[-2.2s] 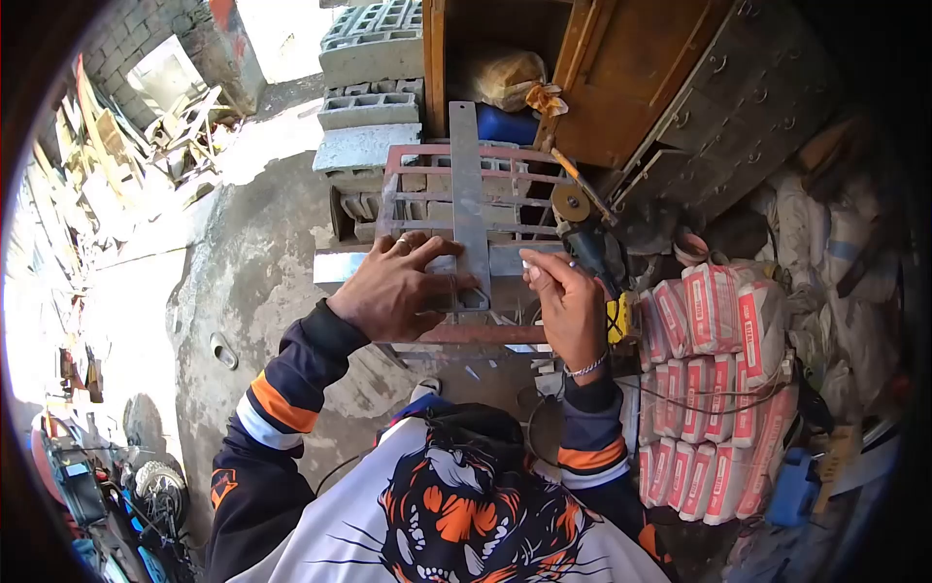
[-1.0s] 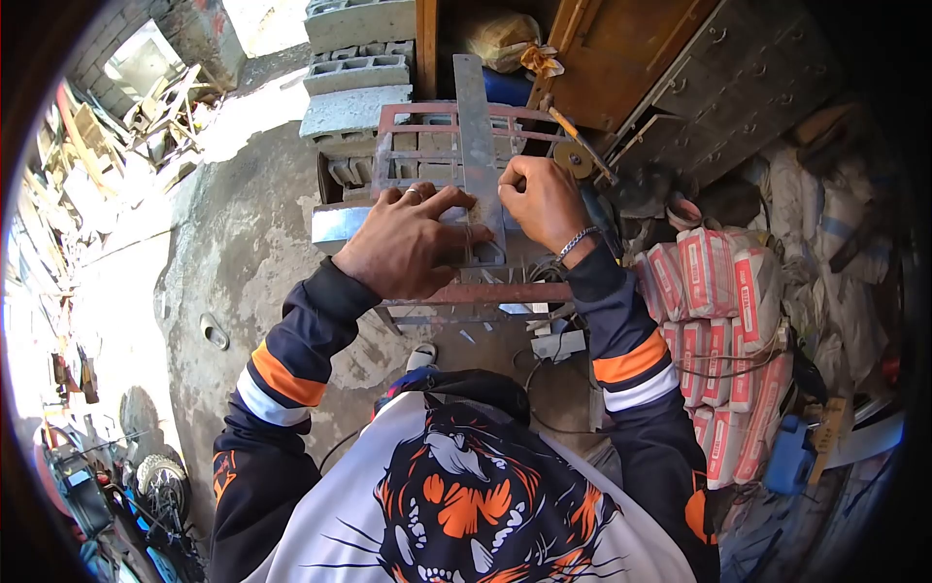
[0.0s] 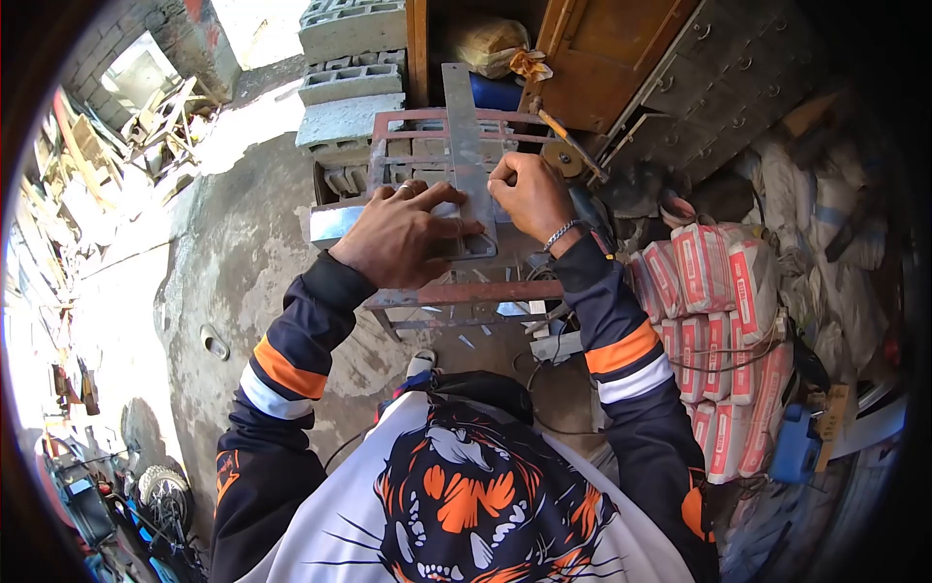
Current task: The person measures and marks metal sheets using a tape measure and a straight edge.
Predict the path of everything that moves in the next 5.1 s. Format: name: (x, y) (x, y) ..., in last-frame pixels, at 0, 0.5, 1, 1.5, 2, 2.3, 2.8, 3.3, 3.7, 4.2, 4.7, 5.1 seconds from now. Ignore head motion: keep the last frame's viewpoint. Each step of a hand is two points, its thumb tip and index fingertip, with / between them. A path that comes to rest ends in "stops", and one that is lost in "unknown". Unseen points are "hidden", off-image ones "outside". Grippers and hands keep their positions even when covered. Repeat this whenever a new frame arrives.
steel try square: (467, 172) (467, 168) (470, 172) (565, 209) (463, 150) (447, 139) (427, 106) (434, 139) (437, 157) stops
folded sheet-metal tray: (443, 226) (443, 226) (443, 226) (443, 228) (460, 243) (465, 227) (446, 227) (437, 221) (433, 221) (436, 228) (481, 269) (477, 287)
small white-handled scriber: (506, 255) (503, 262) hidden hidden hidden (542, 154) (531, 164) (521, 172) (516, 171) (563, 275) (589, 348) (602, 388)
left hand: (437, 263)/(477, 226) (437, 261)/(475, 227) (437, 263)/(477, 228) (427, 223)/(440, 154) (424, 294)/(444, 201) (436, 260)/(431, 185) (400, 199)/(414, 149) (413, 198)/(423, 166) (415, 213)/(422, 184) (386, 171)/(404, 164) (411, 306)/(412, 258) (416, 336)/(412, 289)
right hand: (491, 183)/(496, 183) (508, 258)/(513, 259) (490, 234)/(482, 266) (598, 284)/(584, 289) (486, 189)/(480, 221) (572, 157)/(544, 165) (513, 233)/(525, 173) (516, 236)/(525, 177) (515, 235)/(524, 176) (510, 233)/(521, 180) (597, 315)/(620, 277) (601, 395)/(608, 380)

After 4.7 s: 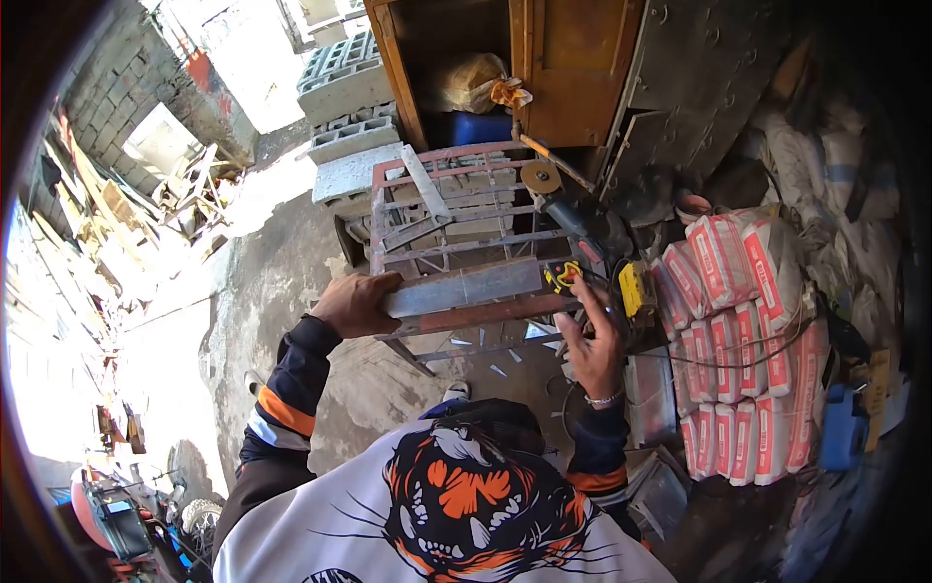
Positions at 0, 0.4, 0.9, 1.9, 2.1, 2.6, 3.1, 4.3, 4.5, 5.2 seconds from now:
folded sheet-metal tray: (463, 291) (464, 309) (464, 302) (460, 274) (460, 274) (465, 283) (460, 280) (458, 270) (459, 267) (472, 257)
yellow and black tape measure: (562, 275) (562, 275) (562, 275) (562, 275) (562, 275) (562, 273) (633, 378) (453, 236) (447, 241) (627, 201)
small white-handled scriber: (585, 355) (611, 396) (572, 380) (464, 330) hidden hidden hidden hidden hidden hidden
left hand: (395, 328)/(395, 288) (403, 355)/(397, 315) (439, 372)/(425, 344) (442, 303)/(481, 310) (424, 316)/(438, 312) (440, 244)/(431, 226) (427, 232)/(425, 223) (436, 239)/(440, 229) (428, 244)/(428, 241) (455, 230)/(446, 237)
right hand: (559, 316)/(580, 275) (609, 403)/(618, 387) (592, 413)/(597, 399) (463, 333)/(471, 317) (514, 287)/(528, 275) (552, 289)/(558, 257) (664, 370)/(640, 347) (425, 235)/(452, 218) (415, 240)/(437, 225) (607, 201)/(604, 206)

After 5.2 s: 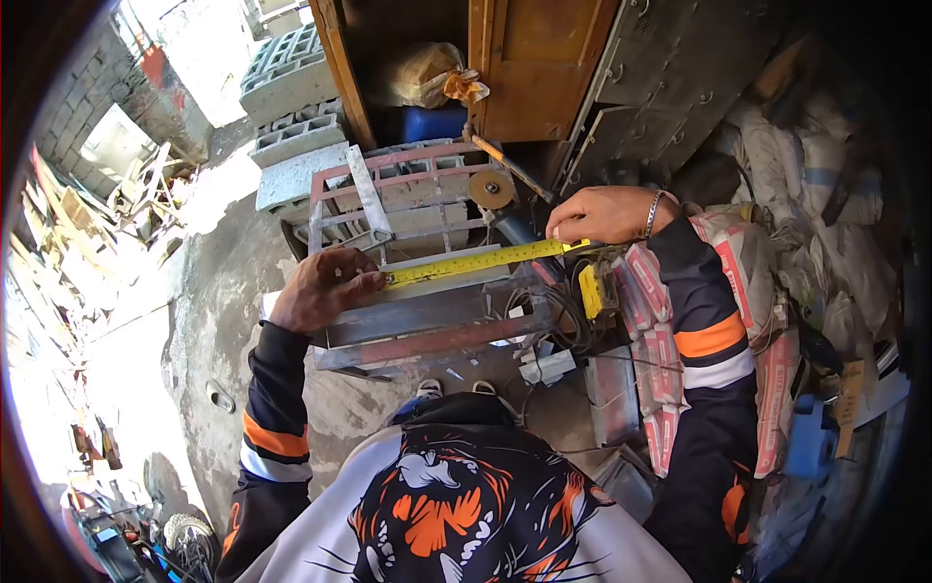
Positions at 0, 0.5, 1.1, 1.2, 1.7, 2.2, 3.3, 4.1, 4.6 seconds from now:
folded sheet-metal tray: (400, 308) (410, 311) (417, 306) (419, 302) (417, 301) (424, 300) (425, 306) stops
yellow and black tape measure: (585, 242) (585, 243) (587, 238) (588, 237) (589, 239) (591, 243) (580, 250) (562, 258) (560, 257)
left hand: (379, 280)/(372, 282) (392, 277)/(384, 269) (410, 262)/(398, 251) (412, 259)/(401, 250) (413, 259)/(400, 256) (419, 261)/(406, 254) (420, 266)/(404, 258) (420, 266)/(407, 257) (389, 250)/(392, 240)

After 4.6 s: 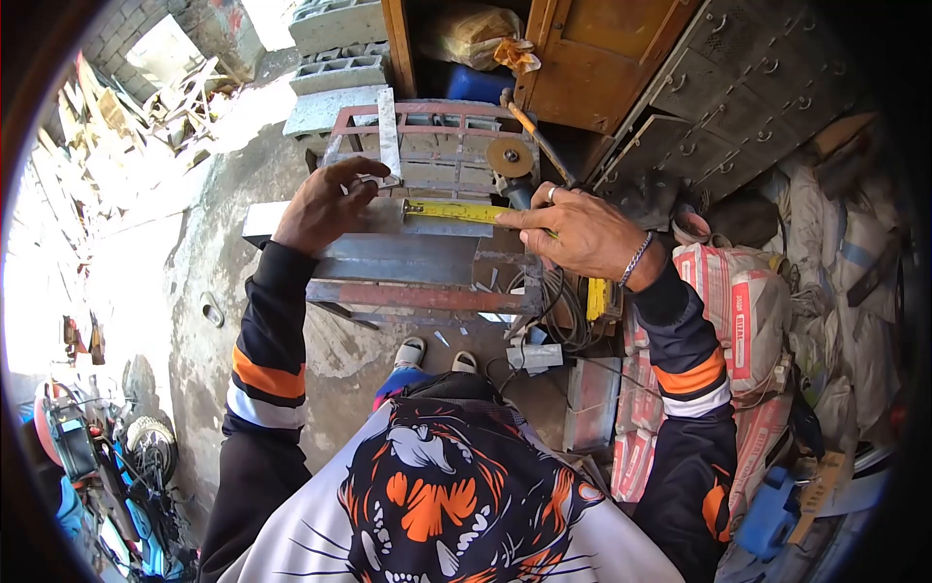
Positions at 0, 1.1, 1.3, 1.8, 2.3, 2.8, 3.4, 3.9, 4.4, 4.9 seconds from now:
folded sheet-metal tray: (379, 246) (379, 246) (379, 246) (379, 246) (379, 246) (379, 246) (379, 246) (361, 246) (314, 240) (323, 231)
yellow and black tape measure: (550, 233) (548, 230) (546, 228) (543, 224) (540, 221) (540, 222) (540, 227) (547, 224) (623, 250) (556, 228)
small white-handled scriber: (370, 181) (355, 181) (354, 186) (396, 199) (401, 203) hidden hidden hidden hidden hidden
left hand: (376, 188)/(384, 179) (345, 190)/(357, 173) (355, 199)/(365, 181) (381, 202)/(386, 195) (394, 196)/(393, 198) (395, 195)/(391, 200) (390, 204)/(392, 207) (357, 185)/(359, 185) (353, 237)/(347, 230) (339, 217)/(336, 211)
right hand: (526, 236)/(505, 223) (527, 229)/(509, 218) (527, 229)/(507, 217) (529, 229)/(513, 214) (526, 223)/(513, 209) (527, 225)/(512, 213) (526, 229)/(512, 218) (527, 232)/(504, 219) (611, 226)/(592, 215) (532, 193)/(520, 194)

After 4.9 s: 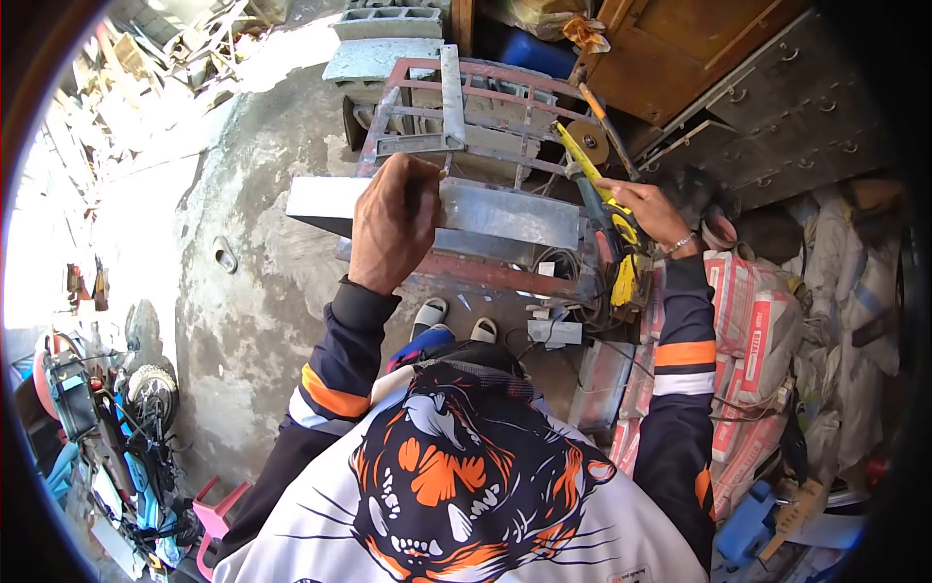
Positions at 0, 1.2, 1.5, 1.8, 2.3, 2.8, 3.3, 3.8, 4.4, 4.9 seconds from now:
folded sheet-metal tray: (443, 216) (415, 183) (419, 181) (438, 207) (440, 192) (438, 190) (433, 172) (434, 165) (435, 199) (442, 205)
yellow and black tape measure: (626, 227) (506, 85) (518, 83) stops
left hand: (431, 188)/(429, 182) (459, 211)/(458, 185) (447, 196)/(451, 177) (438, 188)/(432, 171) (438, 182)/(438, 149) (424, 195)/(442, 156) (435, 154)/(446, 122) (434, 139)/(443, 119) (429, 147)/(432, 121) (415, 157)/(429, 136)
right hand: (614, 191)/(598, 186) (492, 93)/(496, 70) (457, 71)/(458, 65) (445, 175)/(436, 162) (541, 184)/(531, 180) (548, 262)/(545, 252) (544, 237)/(542, 230) (546, 241)/(542, 236) (540, 267)/(534, 261) (534, 279)/(531, 268)

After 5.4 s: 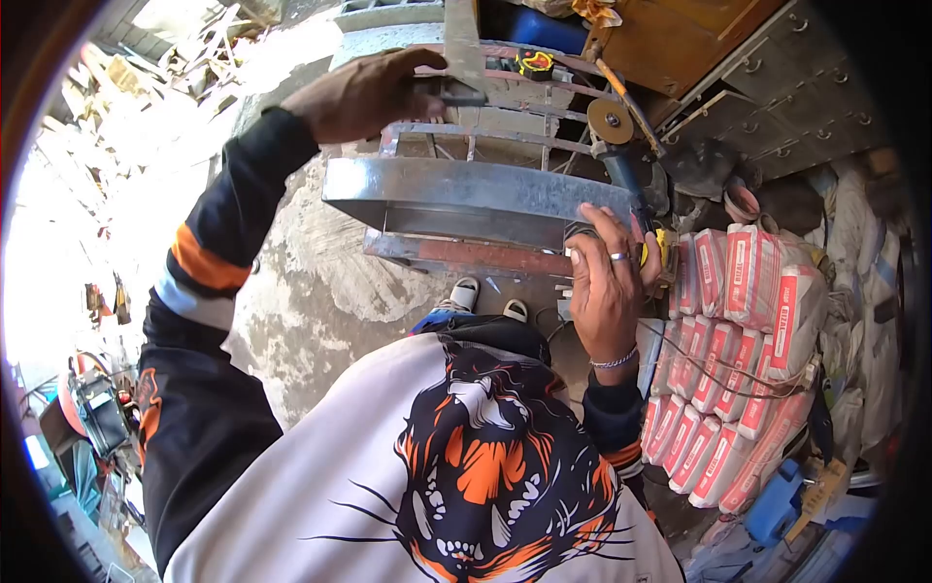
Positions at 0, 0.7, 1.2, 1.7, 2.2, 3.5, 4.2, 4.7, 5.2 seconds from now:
steel try square: (463, 85) (500, 169) (515, 170) (515, 161) (517, 171) (523, 159) (524, 162) (524, 165) (518, 152)
small white-handled scriber: (569, 254) (565, 258) (563, 252) (563, 253) hidden (557, 250) (556, 251) (557, 252) (586, 197)
left hand: (438, 112)/(446, 65) (443, 250)/(498, 224) (447, 256)/(511, 237) (449, 257)/(511, 232) (453, 263)/(513, 245) stops

